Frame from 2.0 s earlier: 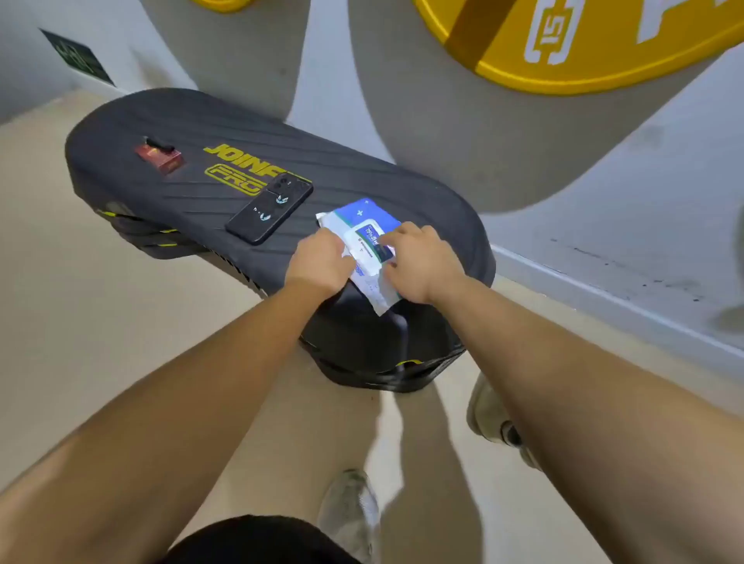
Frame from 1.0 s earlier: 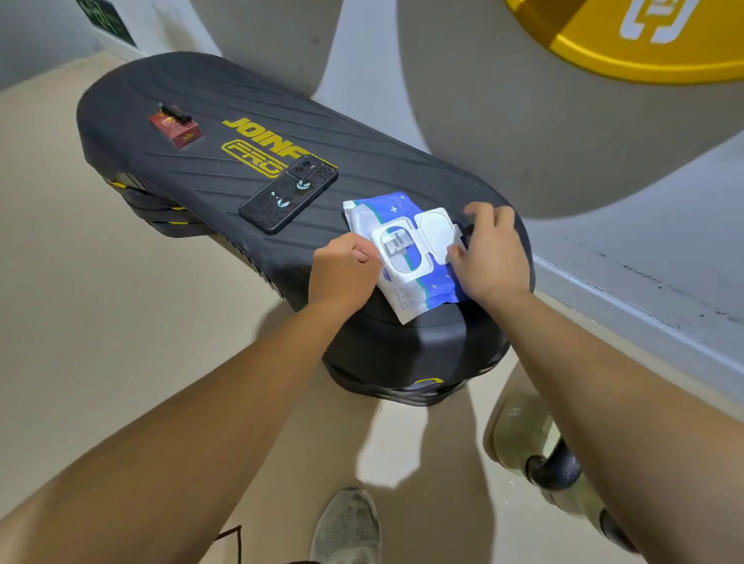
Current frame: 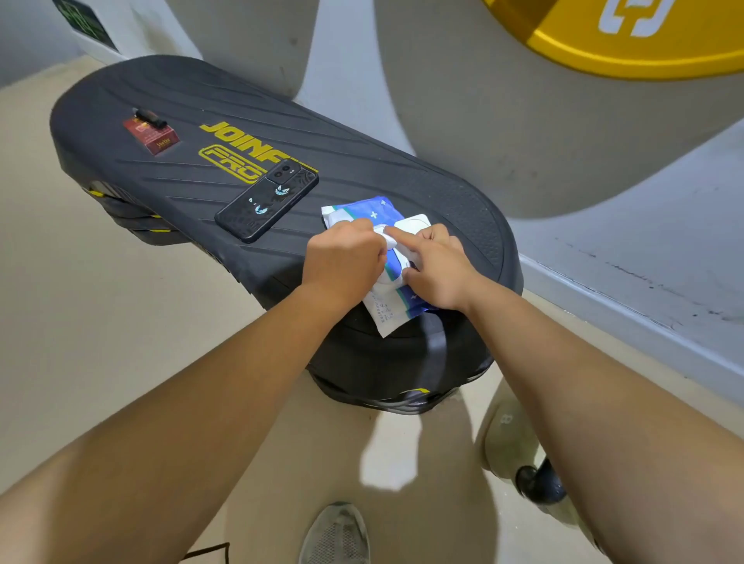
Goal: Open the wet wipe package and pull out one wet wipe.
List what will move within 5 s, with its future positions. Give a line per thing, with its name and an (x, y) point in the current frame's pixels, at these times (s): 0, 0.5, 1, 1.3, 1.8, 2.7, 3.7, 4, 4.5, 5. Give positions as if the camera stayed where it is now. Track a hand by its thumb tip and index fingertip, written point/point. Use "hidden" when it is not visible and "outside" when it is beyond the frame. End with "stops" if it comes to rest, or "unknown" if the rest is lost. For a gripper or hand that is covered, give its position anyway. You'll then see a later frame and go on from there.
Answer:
white wet wipe: hidden hidden hidden hidden (377, 234) (375, 228) (335, 170) (304, 233) (378, 259) (371, 282)
left hand: (376, 255)/(365, 266) (359, 263)/(362, 262) (356, 267)/(360, 257) (374, 246)/(365, 253) (378, 244)/(368, 244) (364, 202)/(368, 212) (308, 119)/(321, 123) (292, 183)/(291, 191) (384, 266)/(392, 242) (383, 282)/(394, 267)
right hand: (409, 266)/(387, 223) (408, 265)/(388, 221) (407, 267)/(387, 224) (408, 264)/(390, 221) (406, 266)/(391, 224) (408, 268)/(386, 234) (405, 267)/(402, 230) (423, 259)/(460, 217) (432, 236)/(426, 222) (389, 268)/(376, 236)

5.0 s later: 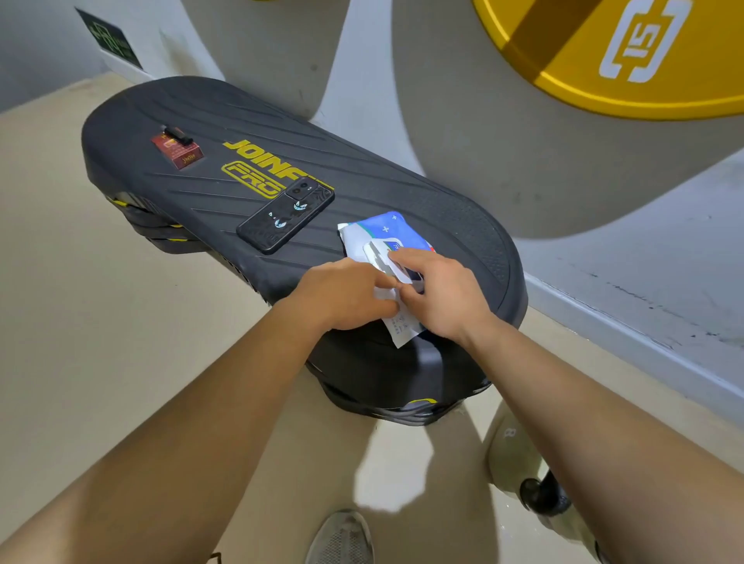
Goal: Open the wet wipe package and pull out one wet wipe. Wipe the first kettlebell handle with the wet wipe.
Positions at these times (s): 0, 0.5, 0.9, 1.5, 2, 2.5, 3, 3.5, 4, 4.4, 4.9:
blue and white wet wipe package: (389, 265) (390, 263) (431, 294) stops
white wet wipe: (385, 294) (308, 275) (425, 293) outside (660, 454) (589, 460) (576, 428) (583, 419) (544, 491) (546, 503) (557, 477)
left hand: (396, 295)/(407, 281) (326, 213)/(353, 229) (467, 231)/(488, 217) outside (635, 416)/(652, 422) (591, 449)/(574, 419) (566, 427)/(565, 441) (578, 431)/(567, 446) (538, 507)/(539, 483) (545, 514)/(537, 499) (562, 467)/(548, 470)
right hand: (402, 282)/(390, 252) (373, 308)/(379, 277) (486, 310)/(447, 292) outside (704, 441)/(692, 450) (637, 444)/(633, 438) (593, 424)/(565, 430) (596, 413)/(555, 419) (550, 508)/(537, 482) (556, 518)/(537, 491) (595, 450)/(561, 471)

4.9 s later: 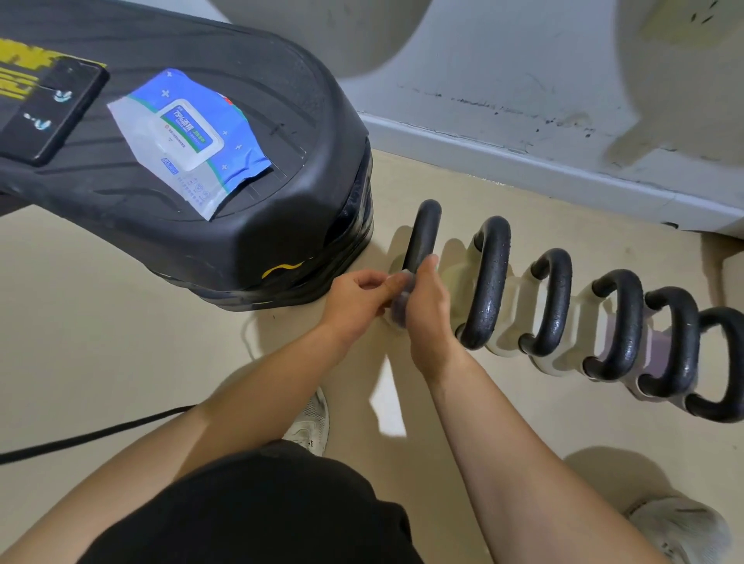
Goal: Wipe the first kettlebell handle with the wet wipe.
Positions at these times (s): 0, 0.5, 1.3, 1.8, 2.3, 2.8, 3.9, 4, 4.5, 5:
white wet wipe: (402, 291) (412, 279) (412, 280) (424, 207) (427, 208) (426, 209) (411, 271) (409, 284) (402, 322) (405, 338)
left hand: (406, 281)/(400, 289) (396, 261)/(406, 280) (392, 285)/(401, 265) (418, 213)/(425, 196) (418, 204)/(420, 200) (419, 201)/(419, 200) (409, 243)/(404, 262) (408, 262)/(394, 282) (395, 319)/(387, 312) (402, 353)/(393, 338)
right hand: (428, 255)/(401, 283) (415, 287)/(413, 267) (407, 311)/(422, 275) (449, 190)/(403, 213) (466, 173)/(426, 195) (474, 175)/(435, 187) (462, 260)/(419, 257) (461, 277)/(418, 274) (421, 341)/(420, 311) (405, 353)/(405, 326)

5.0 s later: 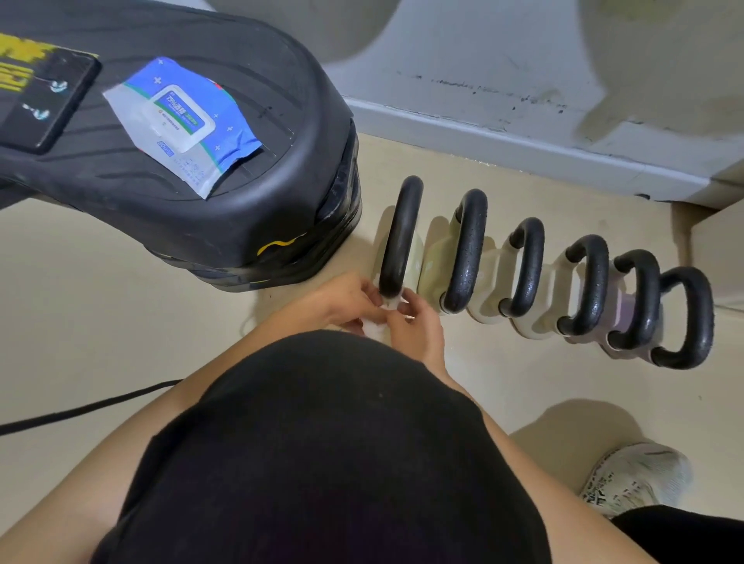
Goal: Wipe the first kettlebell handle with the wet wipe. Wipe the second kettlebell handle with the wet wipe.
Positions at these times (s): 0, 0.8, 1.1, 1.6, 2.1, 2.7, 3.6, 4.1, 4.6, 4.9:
white wet wipe: (392, 305) (474, 251) (469, 250) (465, 248) (465, 249) (467, 249) (476, 233) (464, 290) (458, 307) (459, 302)
left hand: (390, 319)/(381, 306) (434, 239)/(438, 230) (449, 234)/(450, 227) (445, 248)/(452, 238) (454, 254)/(469, 254) (457, 237)/(461, 256) (474, 227)/(469, 227) (457, 294)/(453, 285) (452, 309)/(448, 304) (451, 307)/(447, 285)
right hand: (392, 317)/(392, 293) (516, 279)/(513, 270) (514, 257)/(529, 244) (479, 252)/(462, 247) (478, 251)/(461, 245) (477, 253)/(471, 251) (485, 231)/(484, 243) (476, 293)/(482, 283) (445, 328)/(439, 328) (475, 302)/(477, 288)

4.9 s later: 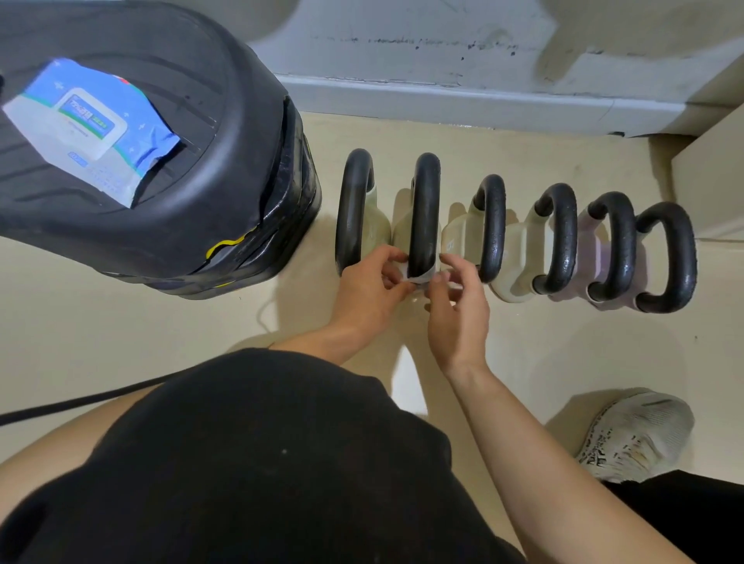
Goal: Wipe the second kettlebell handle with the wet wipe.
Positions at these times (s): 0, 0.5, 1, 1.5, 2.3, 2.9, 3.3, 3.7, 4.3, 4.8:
white wet wipe: (421, 277) (420, 281) (420, 282) (417, 289) (419, 276) (419, 266) (421, 249) (421, 229) (427, 172) (428, 159)
left hand: (415, 283)/(407, 260) (403, 281)/(403, 277) (403, 276)/(408, 275) (404, 283)/(402, 278) (406, 271)/(407, 255) (404, 251)/(405, 251) (405, 220)/(411, 217) (405, 189)/(416, 188) (403, 142)/(413, 146) (408, 145)/(425, 155)
right hand: (437, 275)/(437, 259) (439, 281)/(429, 279) (439, 273)/(436, 287) (437, 283)/(438, 290) (443, 267)/(437, 252) (437, 264)/(429, 258) (436, 265)/(420, 263) (438, 226)/(438, 233) (442, 190)/(422, 160) (450, 143)/(424, 176)

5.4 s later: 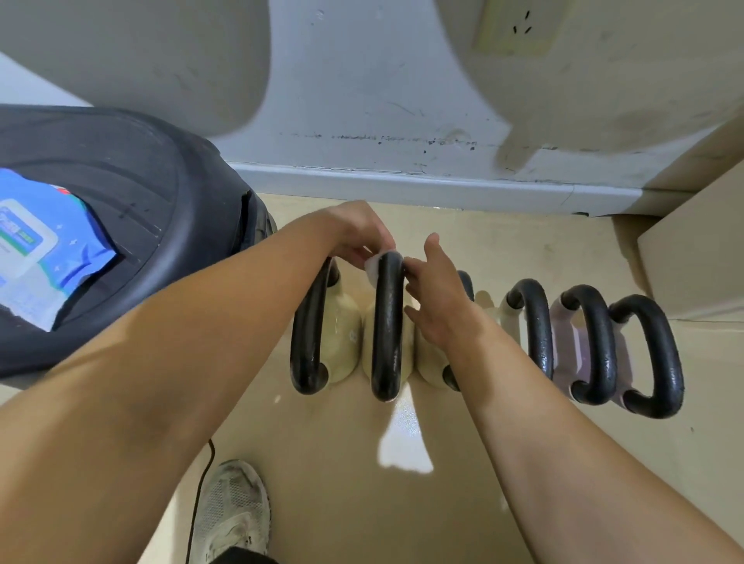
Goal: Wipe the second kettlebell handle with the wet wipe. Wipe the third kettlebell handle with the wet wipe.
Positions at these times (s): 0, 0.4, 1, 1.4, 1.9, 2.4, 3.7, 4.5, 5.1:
white wet wipe: (375, 265) (388, 282) (375, 268) (381, 258) (376, 373) (389, 372) (469, 317) (463, 317) (480, 309)
left hand: (387, 261)/(391, 260) (386, 275)/(390, 269) (372, 255)/(386, 255) (377, 254)/(380, 250) (367, 365)/(378, 358) (392, 363)/(413, 345) (445, 311)/(444, 315) (439, 293)/(430, 283) (483, 312)/(487, 311)
right hand: (427, 239)/(387, 268) (423, 268)/(386, 268) (424, 231)/(380, 264) (429, 233)/(383, 262) (392, 383)/(377, 354) (396, 393)/(401, 338) (486, 307)/(467, 320) (466, 312)/(450, 338) (488, 320)/(481, 304)

